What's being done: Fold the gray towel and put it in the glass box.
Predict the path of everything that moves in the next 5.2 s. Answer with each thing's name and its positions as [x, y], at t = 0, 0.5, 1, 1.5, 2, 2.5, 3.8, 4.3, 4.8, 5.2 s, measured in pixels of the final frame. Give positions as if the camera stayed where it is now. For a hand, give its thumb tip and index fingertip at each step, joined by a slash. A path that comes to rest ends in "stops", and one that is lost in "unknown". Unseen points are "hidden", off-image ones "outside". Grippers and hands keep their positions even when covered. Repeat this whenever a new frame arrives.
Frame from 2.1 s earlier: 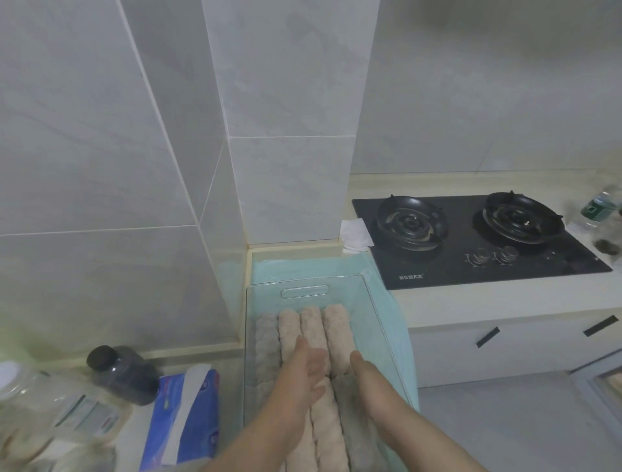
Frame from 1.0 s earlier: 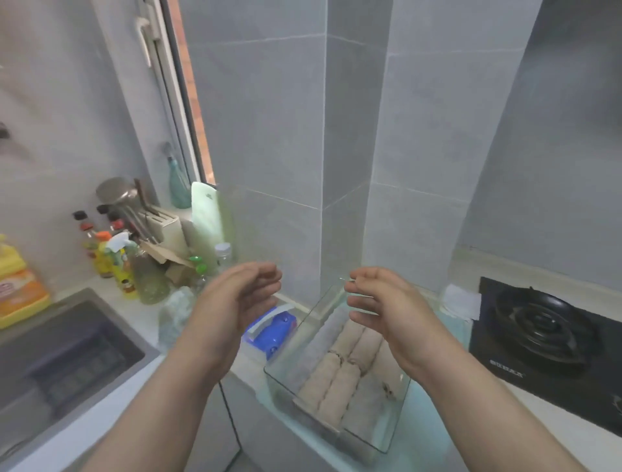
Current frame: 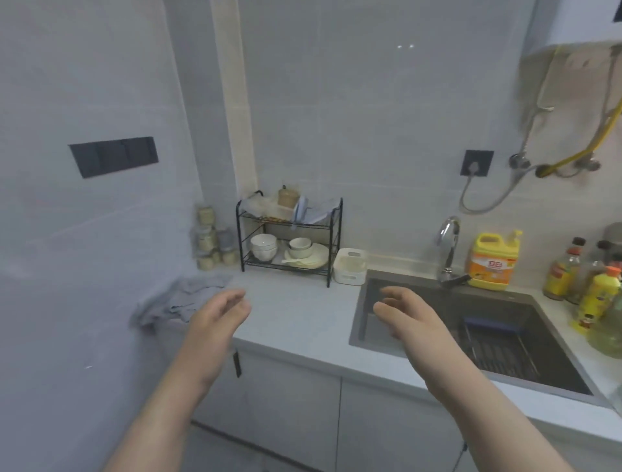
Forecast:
gray textured towel: [192, 295] [192, 295] [192, 295] [192, 295] [192, 295] [194, 300] [248, 290] [258, 283] [258, 320] [261, 316]
left hand: [251, 303]/[254, 288] [220, 286]/[219, 284] [215, 245]/[215, 248] [189, 234]/[191, 241] [190, 269]/[193, 265] [184, 281]/[187, 276] [242, 255]/[241, 262] [241, 275]/[243, 276] [244, 314]/[254, 302] [243, 319]/[248, 305]
right hand: [373, 305]/[374, 286] [301, 275]/[298, 269] [270, 239]/[267, 235] [222, 252]/[220, 247] [217, 268]/[215, 266] [211, 278]/[208, 280] [262, 260]/[262, 263] [282, 281]/[280, 278] [281, 309]/[281, 307] [274, 313]/[288, 300]

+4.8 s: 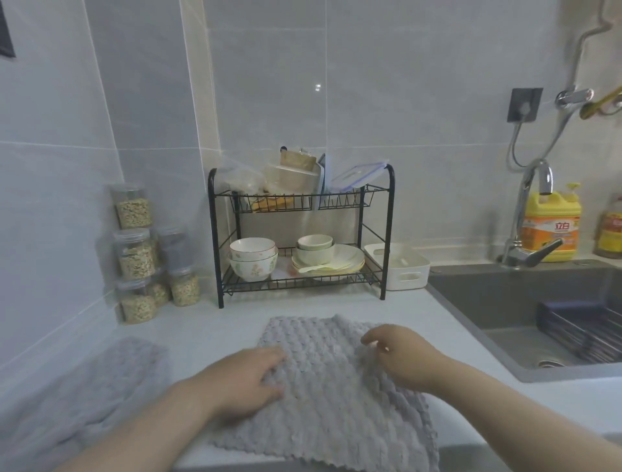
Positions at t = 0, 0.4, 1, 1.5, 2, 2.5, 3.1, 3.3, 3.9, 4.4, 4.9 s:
gray textured towel: [330, 389] [320, 379] [323, 377] [323, 365] [330, 383] [329, 387] [322, 382] [321, 382] [347, 372] [306, 377] [281, 370]
left hand: [288, 383]/[294, 350] [286, 398]/[274, 363] [261, 314]/[257, 323] [259, 307]/[261, 308] [243, 358]/[251, 364] [237, 402]/[243, 404] [289, 405]/[284, 352] [293, 396]/[282, 352] [349, 399]/[339, 351] [303, 338]/[298, 337] [251, 364]/[256, 355]
right hand: [376, 346]/[363, 345] [347, 364]/[351, 330] [367, 309]/[370, 313] [382, 299]/[374, 299] [420, 349]/[419, 353] [432, 406]/[431, 411] [359, 384]/[362, 347] [363, 369]/[370, 363] [390, 339]/[394, 321] [319, 317]/[314, 297] [315, 354]/[305, 345]

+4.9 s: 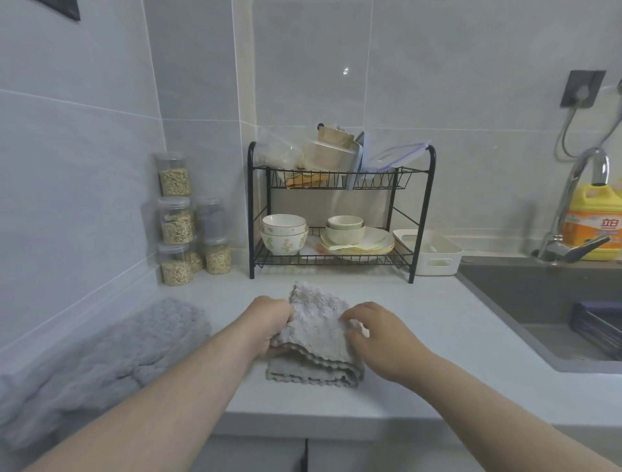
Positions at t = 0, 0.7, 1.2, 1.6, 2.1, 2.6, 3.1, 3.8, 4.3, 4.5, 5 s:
gray textured towel: [316, 336] [321, 350] [340, 353] [340, 352] [343, 357] [352, 348] [357, 353] [348, 356] [345, 301] [337, 279] [360, 179]
left hand: [287, 327]/[291, 321] [314, 344]/[311, 312] [309, 318]/[300, 340] [320, 343]/[317, 314] [319, 346]/[317, 317] [315, 332]/[320, 325] [330, 360]/[318, 350] [326, 353]/[322, 331] [316, 304]/[319, 298] [314, 279]/[319, 275] [335, 176]/[339, 170]
right hand: [349, 324]/[339, 316] [339, 339]/[336, 316] [373, 301]/[378, 317] [357, 341]/[385, 341] [367, 346]/[368, 329] [377, 354]/[374, 335] [392, 356]/[373, 332] [369, 356]/[370, 328] [366, 301]/[367, 278] [355, 279]/[355, 259] [385, 180]/[387, 172]

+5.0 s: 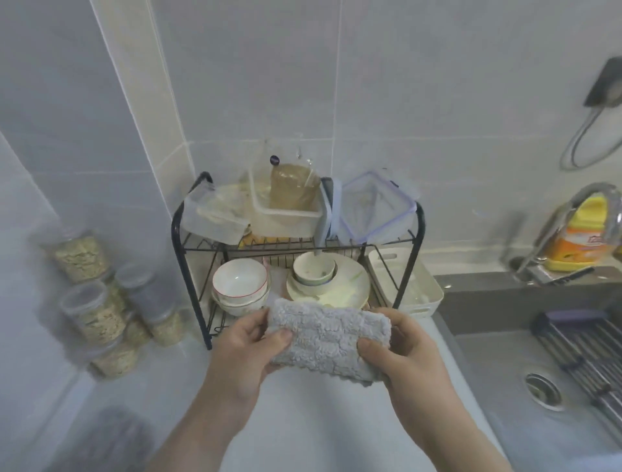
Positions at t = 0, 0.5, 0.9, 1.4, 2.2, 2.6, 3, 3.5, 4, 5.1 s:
gray textured towel: [326, 340] [579, 306] outside hidden hidden hidden hidden hidden hidden hidden
left hand: [291, 338]/[296, 314] [556, 288]/[555, 266] outside unknown
right hand: [359, 348]/[362, 322] outside unknown

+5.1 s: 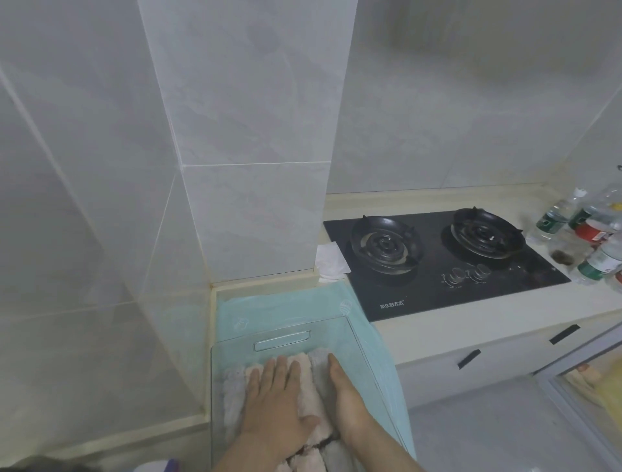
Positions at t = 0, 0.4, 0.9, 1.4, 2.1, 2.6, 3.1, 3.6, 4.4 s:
gray textured towel: [324, 380] [323, 380] [321, 378] [382, 456] hidden hidden hidden hidden hidden
left hand: [316, 408]/[294, 352] [329, 425]/[297, 356] [334, 405]/[305, 348] [204, 298]/[258, 312] unknown
right hand: [330, 356]/[321, 360] [326, 353]/[300, 371] [330, 354]/[318, 368] [371, 300]/[352, 305] unknown

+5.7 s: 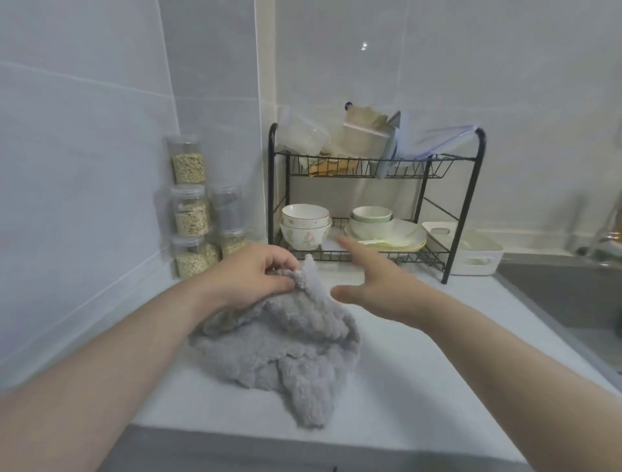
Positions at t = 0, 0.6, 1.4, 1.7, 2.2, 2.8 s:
gray textured towel: [287, 336] [359, 319] [369, 371] [364, 355] [368, 362] [368, 346]
left hand: [298, 285]/[306, 281] [306, 228]/[295, 225] [338, 381]/[339, 353] [336, 373]/[329, 318] [307, 284]/[306, 289] [300, 297]/[307, 299]
right hand: [330, 288]/[332, 239] [443, 239]/[451, 236] [422, 388]/[404, 351] [409, 366]/[398, 322] [426, 290]/[416, 287] [462, 296]/[451, 296]

